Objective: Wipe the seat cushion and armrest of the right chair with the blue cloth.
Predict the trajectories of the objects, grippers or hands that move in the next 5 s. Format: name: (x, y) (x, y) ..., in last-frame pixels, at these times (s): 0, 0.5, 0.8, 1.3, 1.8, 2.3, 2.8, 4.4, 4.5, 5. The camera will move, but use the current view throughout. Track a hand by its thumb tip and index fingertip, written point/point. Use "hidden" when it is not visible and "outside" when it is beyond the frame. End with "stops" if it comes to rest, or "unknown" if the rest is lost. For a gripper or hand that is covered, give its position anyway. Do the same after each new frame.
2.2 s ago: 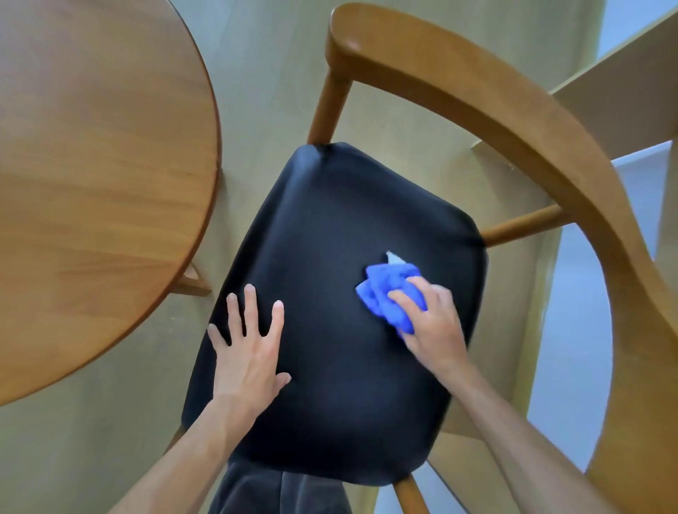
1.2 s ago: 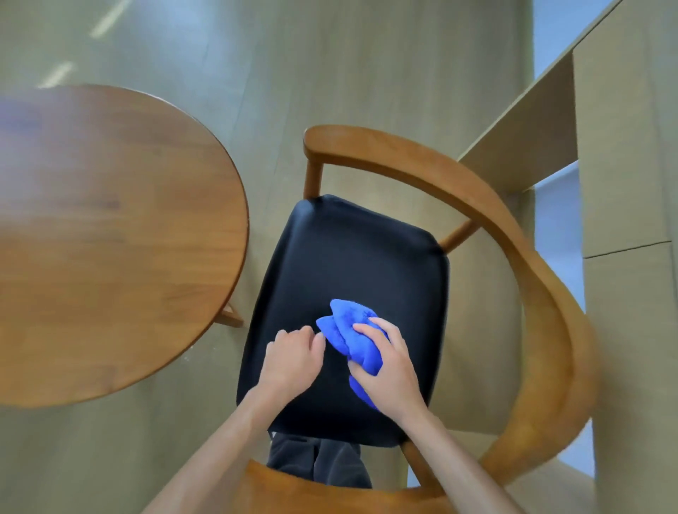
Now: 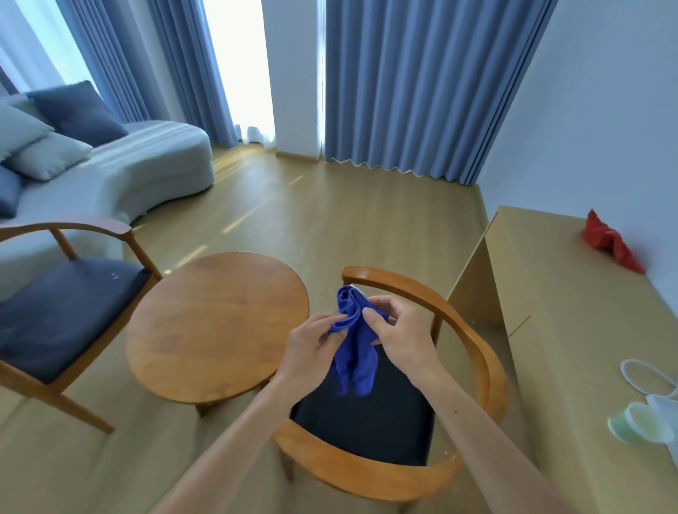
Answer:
blue cleaning cloth: (355, 341) (315, 341) (308, 331) (271, 327) (286, 331) (289, 324) (319, 295) (318, 344) (318, 335) (317, 325)
left hand: (343, 330)/(357, 320) (257, 296)/(274, 303) (269, 275)/(289, 282) (294, 259)/(306, 257) (309, 269)/(303, 263) (306, 263)/(301, 264) (216, 262)/(225, 253) (241, 288)/(237, 300) (241, 292)/(238, 303) (310, 274)/(320, 290)
right hand: (363, 308)/(362, 302) (358, 309)/(345, 305) (362, 304)/(356, 306) (306, 262)/(298, 254) (312, 257)/(304, 253) (325, 250)/(322, 246) (427, 246)/(428, 244) (424, 279)/(418, 282) (426, 279)/(421, 282) (347, 276)/(347, 280)

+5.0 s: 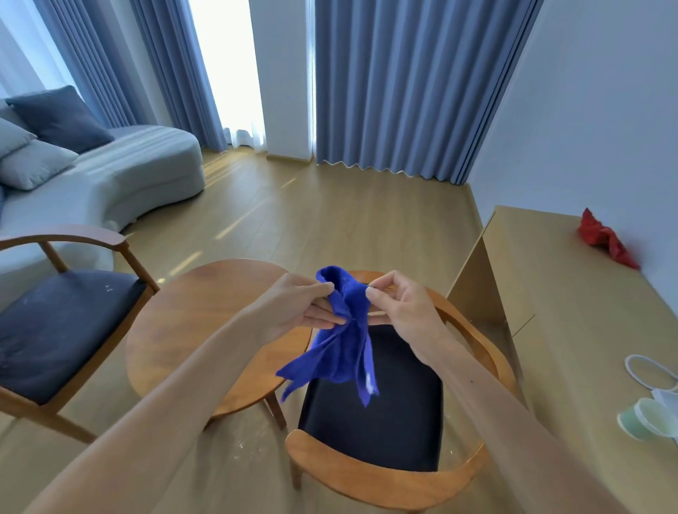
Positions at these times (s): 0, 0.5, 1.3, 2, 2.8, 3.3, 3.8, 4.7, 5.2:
blue cleaning cloth: (340, 339) (339, 347) (369, 337) (337, 350) (375, 336) (353, 326) (340, 343) (346, 319) (338, 323)
left hand: (331, 287)/(340, 303) (351, 291)/(357, 299) (310, 299)/(320, 298) (359, 297)/(354, 278) (331, 330)/(345, 331) (307, 306)/(305, 304) (319, 299)/(323, 303) (302, 287)/(293, 283) (289, 293)/(290, 292)
right hand: (368, 289)/(369, 292) (362, 314)/(362, 288) (414, 290)/(405, 283) (346, 311)/(348, 289) (410, 284)/(398, 282) (417, 331)/(403, 323) (390, 351)/(381, 350) (405, 306)/(388, 287) (391, 299)/(380, 298)

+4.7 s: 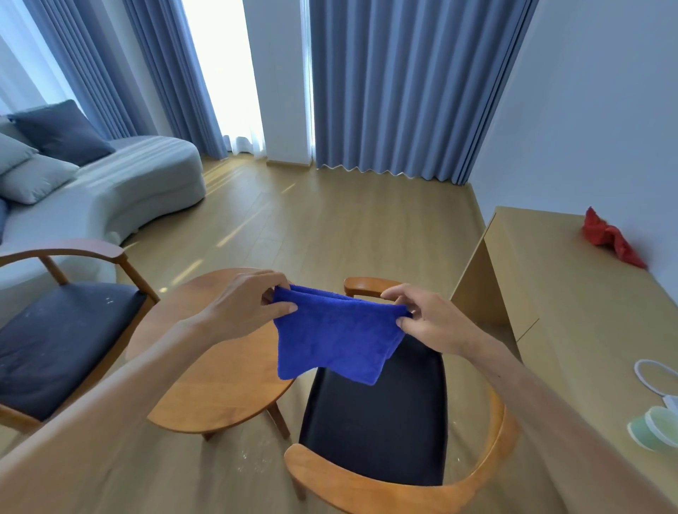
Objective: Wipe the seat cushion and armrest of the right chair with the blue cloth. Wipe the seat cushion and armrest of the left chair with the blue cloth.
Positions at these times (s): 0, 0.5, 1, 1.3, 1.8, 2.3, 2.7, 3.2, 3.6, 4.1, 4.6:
blue cleaning cloth: (338, 334) (331, 338) (336, 339) (354, 356) (353, 355) (330, 366) (322, 344) (101, 365) outside outside outside
left hand: (291, 302)/(282, 298) (280, 308)/(280, 308) (277, 312)/(295, 313) (289, 330)/(322, 315) (314, 336)/(330, 336) (318, 335)/(316, 331) (306, 331)/(296, 286) (74, 330)/(67, 313) outside outside outside
right hand: (399, 318)/(381, 299) (384, 312)/(373, 311) (390, 326)/(372, 322) (382, 322)/(364, 321) (382, 330)/(366, 326) (368, 334)/(359, 328) (336, 309)/(321, 298) (102, 373)/(100, 319) outside outside outside

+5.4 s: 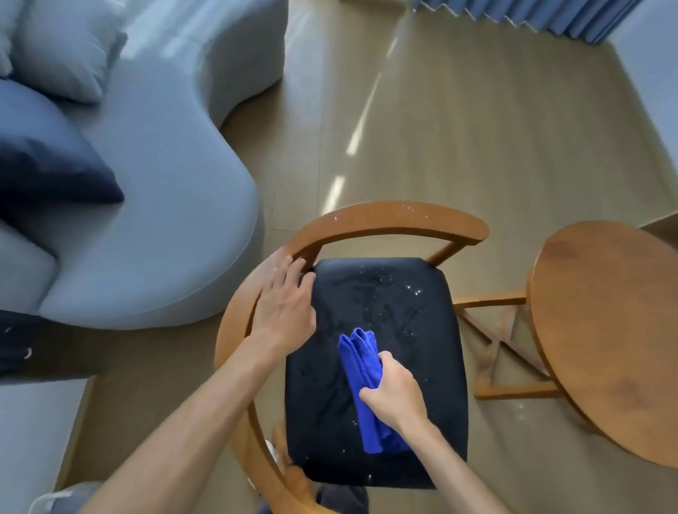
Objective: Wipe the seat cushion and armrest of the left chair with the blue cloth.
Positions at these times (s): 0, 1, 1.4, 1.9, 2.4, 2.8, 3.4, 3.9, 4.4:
blue cleaning cloth: (369, 392) (336, 311) (333, 308) (360, 283) (382, 290) (411, 276) (366, 334) (343, 375) (405, 289)
left hand: (310, 297)/(314, 268) (295, 278)/(289, 245) (297, 277)/(288, 244) (303, 272)/(291, 239) (303, 272)/(292, 240) (301, 272)/(290, 241) (298, 280)/(288, 245) stops
right hand: (368, 390)/(376, 378) (312, 309)/(326, 288) (316, 310)/(320, 291) (354, 288)/(347, 271) (366, 285)/(375, 269) (399, 270)/(402, 254) (360, 340)/(346, 326) (332, 384)/(324, 360) (391, 280)/(400, 263)

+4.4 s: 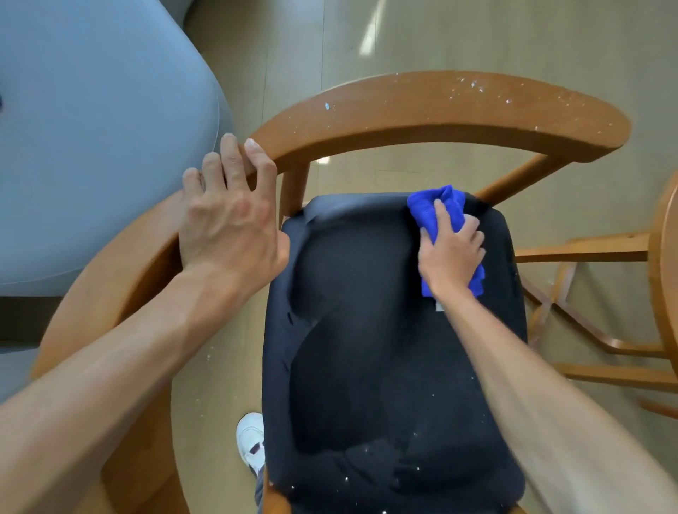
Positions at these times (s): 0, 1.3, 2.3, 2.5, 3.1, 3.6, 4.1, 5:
blue cleaning cloth: (445, 242) (343, 263) (469, 453) (520, 301) (507, 289) (528, 330) (513, 339) (465, 300)
left hand: (260, 227)/(240, 153) (270, 212)/(241, 151) (237, 271)/(210, 186) (236, 280)/(217, 193) (391, 354)/(366, 284) (393, 362)/(366, 290) (392, 362)/(365, 291) (342, 377)/(336, 322)
right hand: (423, 227)/(439, 200) (297, 258)/(290, 246) (478, 449)/(439, 459) (505, 298)/(506, 268) (497, 285)/(498, 256) (531, 305)/(541, 288) (503, 334)/(505, 302) (450, 296)/(453, 265)

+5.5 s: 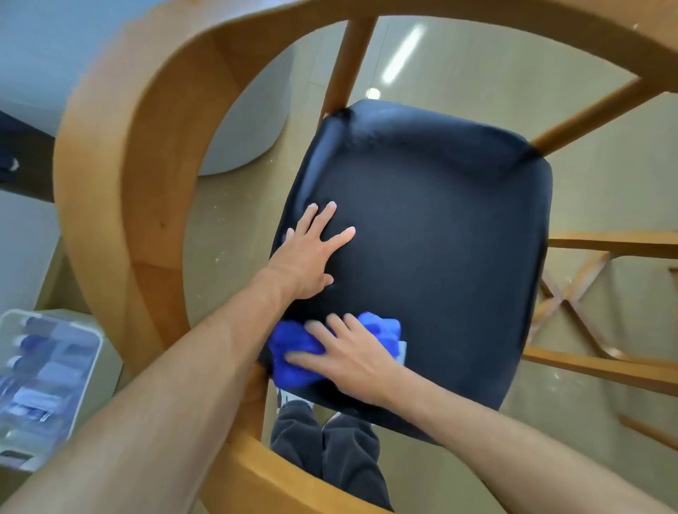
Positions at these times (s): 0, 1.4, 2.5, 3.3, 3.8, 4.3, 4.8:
blue cleaning cloth: (331, 348) (406, 397) (511, 424) (449, 449) (498, 425) (489, 431) (533, 411)
left hand: (328, 274)/(350, 224) (328, 275)/(349, 224) (337, 283)/(347, 229) (369, 303)/(349, 234) stops
right hand: (328, 349)/(297, 349) (408, 419)/(380, 423) (531, 439)/(512, 424) (459, 459)/(429, 459) (522, 436)/(492, 435) (506, 428)/(488, 440) (541, 407)/(520, 416)

